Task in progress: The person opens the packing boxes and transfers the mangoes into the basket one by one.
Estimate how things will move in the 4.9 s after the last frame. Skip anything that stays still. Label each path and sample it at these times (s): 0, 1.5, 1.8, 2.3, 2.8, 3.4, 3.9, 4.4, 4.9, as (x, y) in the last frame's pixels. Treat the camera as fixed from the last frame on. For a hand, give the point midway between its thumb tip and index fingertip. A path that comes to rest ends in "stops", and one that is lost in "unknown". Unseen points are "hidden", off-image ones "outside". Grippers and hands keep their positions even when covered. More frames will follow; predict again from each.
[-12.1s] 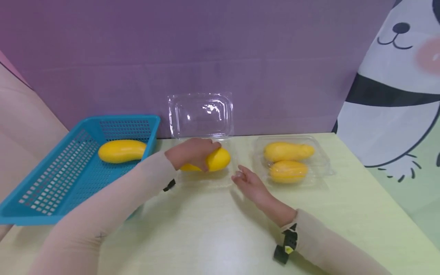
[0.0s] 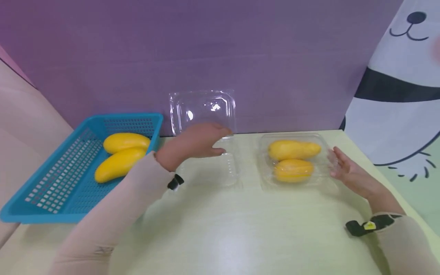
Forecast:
left hand: (230, 145) (283, 161) (287, 165) (286, 168) (286, 168) (284, 164) (282, 172) stops

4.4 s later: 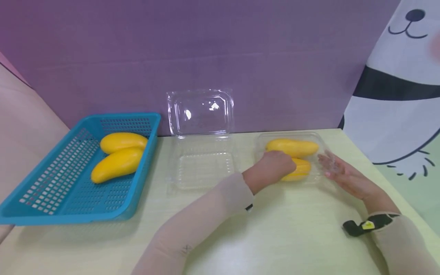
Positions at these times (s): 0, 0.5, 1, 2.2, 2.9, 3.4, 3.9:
left hand: (283, 172) (284, 170) (286, 174) (325, 164) (324, 163) (328, 165) (327, 167)

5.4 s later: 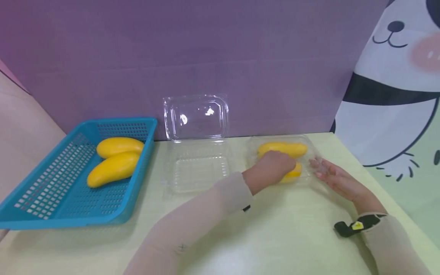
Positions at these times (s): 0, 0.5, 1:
left hand: (285, 171) (283, 157) (277, 132)

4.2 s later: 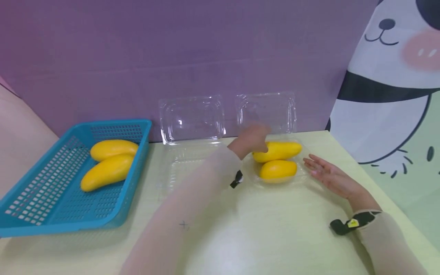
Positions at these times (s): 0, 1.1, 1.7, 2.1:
left hand: (269, 141) (279, 149) (269, 154) (267, 147)

